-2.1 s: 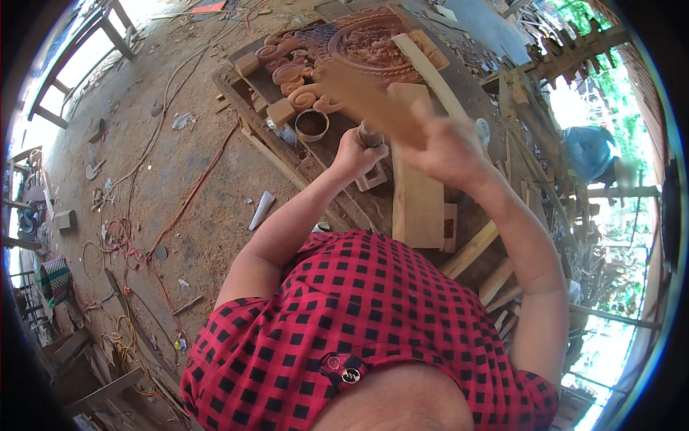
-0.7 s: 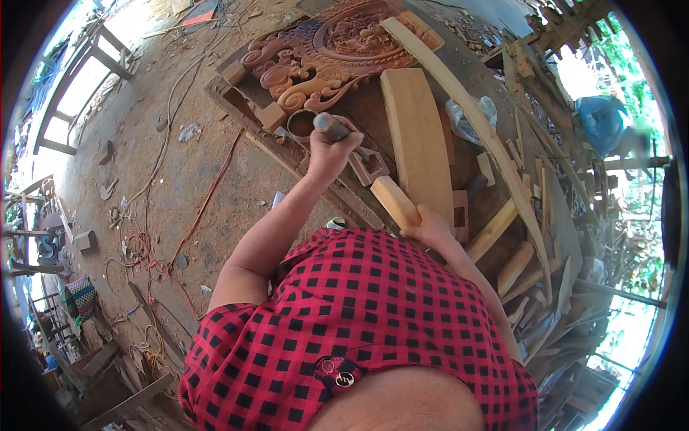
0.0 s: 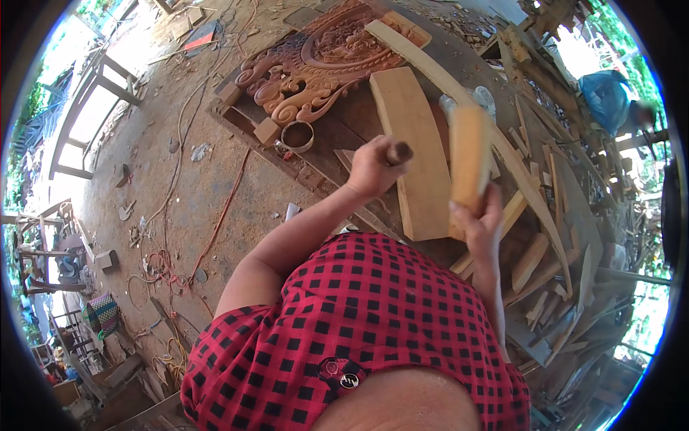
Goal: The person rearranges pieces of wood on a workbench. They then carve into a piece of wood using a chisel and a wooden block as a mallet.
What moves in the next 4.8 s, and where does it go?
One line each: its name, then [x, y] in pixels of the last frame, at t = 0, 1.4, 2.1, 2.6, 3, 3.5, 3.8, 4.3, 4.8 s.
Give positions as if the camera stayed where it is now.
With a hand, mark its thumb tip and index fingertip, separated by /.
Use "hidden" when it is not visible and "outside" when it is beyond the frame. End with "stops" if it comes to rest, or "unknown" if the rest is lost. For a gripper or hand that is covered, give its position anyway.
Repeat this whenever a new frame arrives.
wood chisel with a dark handle: [392, 156] [411, 165] [336, 123] [316, 139] [346, 124] [351, 138] [353, 131] [348, 125] [337, 131]
light wooden block mallet: [468, 165] [458, 179] [448, 196] [431, 205] [441, 100] [359, 124] [343, 105] [340, 57] [345, 114]
left hand: [406, 162]/[398, 151] [424, 172]/[419, 159] [358, 129]/[353, 126] [331, 133]/[328, 134] [366, 133]/[359, 133] [372, 133]/[366, 130] [372, 137]/[364, 136] [367, 135]/[360, 135] [366, 135]/[360, 136]
right hand: [452, 202]/[465, 191] [452, 215]/[466, 195] [437, 219]/[447, 205] [423, 224]/[431, 215] [428, 160]/[447, 126] [391, 157]/[393, 123] [378, 118]/[390, 86] [369, 101]/[379, 69] [380, 149]/[390, 118]

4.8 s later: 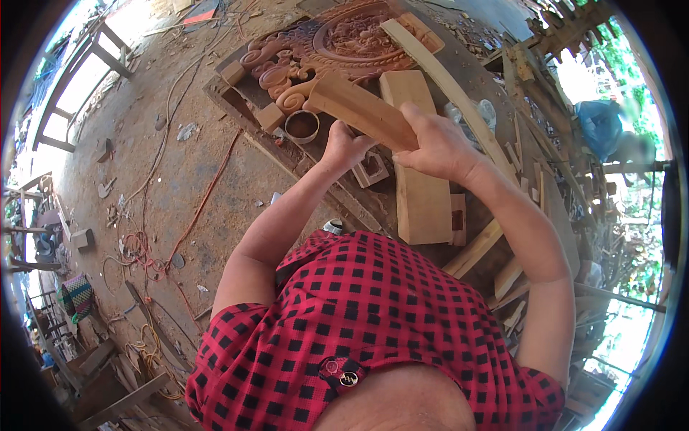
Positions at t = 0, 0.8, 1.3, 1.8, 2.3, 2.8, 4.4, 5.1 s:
wood chisel with a dark handle: [348, 127] [329, 136] [393, 156] [418, 182] [415, 174] [415, 177] [333, 121] [348, 133]
light wooden block mallet: [367, 113] [387, 204] [488, 173] [485, 216] [501, 209] [471, 202] [434, 196] [433, 192]
left hand: [377, 135]/[371, 135] [347, 133]/[342, 131] [405, 163]/[402, 151] [421, 191]/[426, 177] [417, 185]/[422, 170] [419, 186]/[424, 173] [354, 128]/[350, 123] [370, 139]/[366, 135]
right hand: [399, 154]/[412, 124] [392, 233]/[406, 217] [448, 207]/[461, 198] [458, 225]/[474, 213] [466, 227]/[481, 217] [464, 232]/[479, 224] [426, 219]/[443, 213] [591, 372]/[597, 368]

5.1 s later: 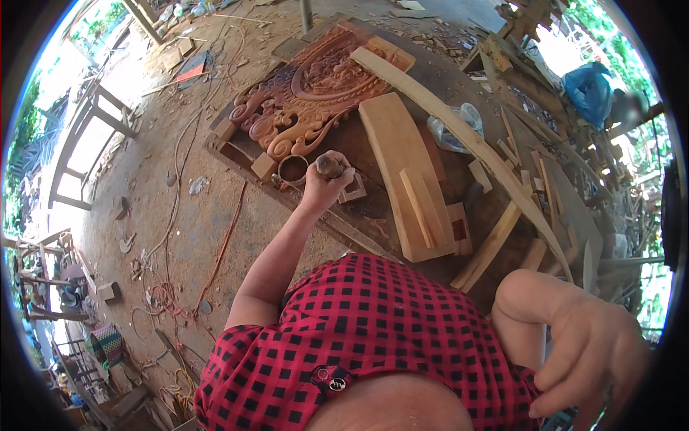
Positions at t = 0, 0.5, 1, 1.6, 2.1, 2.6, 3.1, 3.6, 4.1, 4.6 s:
wood chisel with a dark handle: [331, 169] [326, 168] [326, 168] [328, 168] [323, 165] [334, 160] [352, 159] [359, 160] [334, 168] [303, 162]
light wooden block mallet: [423, 207] [423, 207] [423, 207] [423, 207] [422, 206] [411, 171] [388, 136] [380, 151] [421, 165] [419, 211]
left hand: [352, 171]/[347, 168] [349, 169]/[345, 168] [348, 169]/[344, 167] [351, 168]/[346, 167] [347, 166]/[343, 165] [352, 166]/[347, 162] [366, 166]/[363, 158] [372, 170]/[370, 151] [354, 177]/[349, 173] [317, 152]/[312, 153]
right hand: [588, 365]/[592, 361] [586, 417]/[589, 413] [596, 412]/[591, 404] [611, 386]/[592, 382] [417, 242]/[432, 205] [417, 206]/[432, 169] [409, 184]/[428, 126] [413, 192]/[393, 137] [428, 200]/[437, 157] [419, 234]/[432, 197]

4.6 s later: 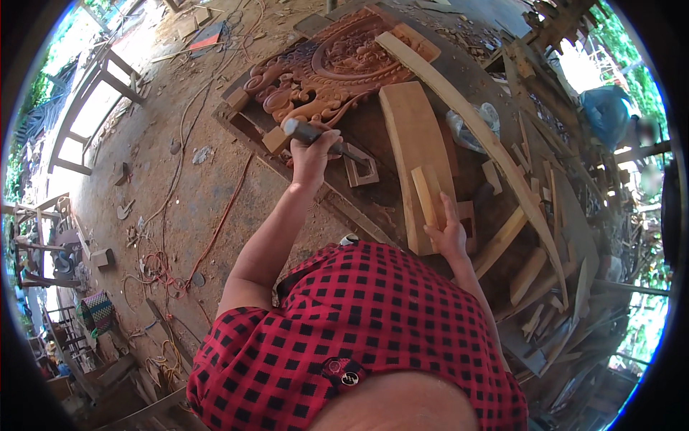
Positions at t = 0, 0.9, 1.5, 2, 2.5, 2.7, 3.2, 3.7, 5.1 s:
wood chisel with a dark handle: [320, 140] [400, 161] [407, 173] [407, 174] [384, 151] [329, 131] [332, 132] [373, 135] [328, 131]
light wooden block mallet: [431, 205] [468, 174] [508, 190] [447, 193] [464, 192] [445, 207] [444, 209] [485, 152] [443, 189]
left hand: [336, 131]/[331, 132] [408, 173]/[406, 157] [414, 182]/[413, 170] [416, 181]/[413, 170] [395, 160]/[391, 149] [345, 129]/[339, 127] [351, 134]/[347, 133] [386, 147]/[378, 143] [346, 132]/[341, 132]
right hand: [428, 228]/[446, 192] [459, 212]/[508, 171] [467, 222]/[496, 194] [446, 221]/[464, 200] [447, 221]/[462, 198] [434, 229]/[446, 212] [434, 226]/[443, 213] [447, 185]/[472, 159] [435, 207]/[449, 195]

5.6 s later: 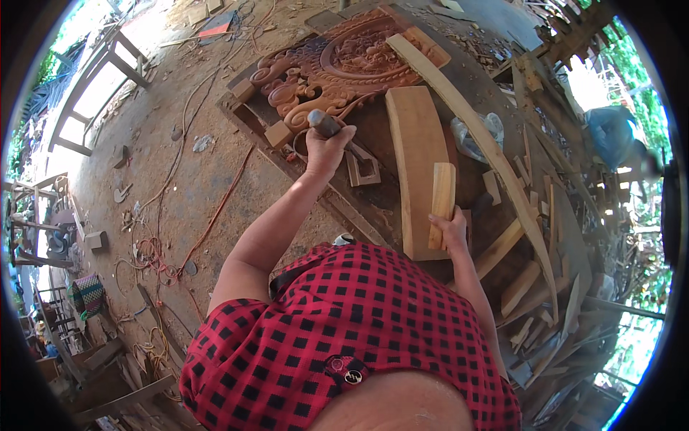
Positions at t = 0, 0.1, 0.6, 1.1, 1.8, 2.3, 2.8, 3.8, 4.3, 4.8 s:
wood chisel with a dark handle: [335, 133] [338, 133] [377, 135] [390, 144] [337, 119] [402, 164] [418, 188] [413, 177] [409, 174] [333, 126]
light wooden block mallet: [441, 203] [442, 203] [478, 135] [427, 145] [443, 203] [444, 203] [509, 215] [499, 217] [477, 201] [445, 209]
left hand: [352, 128]/[345, 131] [356, 131]/[350, 134] [392, 147]/[385, 136] [401, 153]/[399, 138] [354, 111]/[350, 117] [409, 171]/[406, 157] [421, 198]/[422, 182] [421, 187]/[421, 173] [416, 185]/[413, 172] [352, 126]/[346, 123]
right hand: [431, 217]/[441, 207] [431, 216]/[441, 206] [439, 172]/[468, 144] [436, 177]/[450, 151] [431, 218]/[442, 209] [432, 217]/[441, 209] [468, 225]/[484, 212] [456, 222]/[475, 211] [452, 216]/[466, 205] [433, 222]/[444, 212]

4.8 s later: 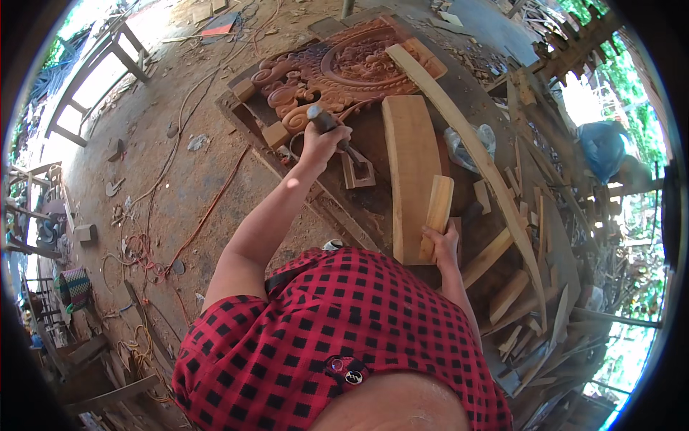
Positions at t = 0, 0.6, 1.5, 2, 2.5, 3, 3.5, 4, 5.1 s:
wood chisel with a dark handle: [332, 128] [338, 131] [388, 148] [380, 148] [326, 150] [376, 163] [415, 205] [416, 201] [411, 199]
light wooden block mallet: [436, 215] [435, 214] [413, 98] [396, 133] [399, 226] [414, 229] [473, 230] [480, 238] [454, 226]
left hand: [350, 129]/[344, 126] [357, 135]/[351, 133] [396, 162]/[394, 149] [395, 161]/[391, 150] [339, 141]/[335, 141] [391, 174]/[385, 168] [419, 215]/[424, 201] [421, 212]/[423, 199] [415, 208]/[418, 196]
right hand: [425, 227]/[435, 219] [425, 227]/[433, 218] [426, 144]/[441, 110] [409, 172]/[425, 140] [396, 248]/[414, 229] [409, 250]/[426, 232] [447, 251]/[464, 238] [453, 245]/[473, 238] [438, 241]/[455, 230]

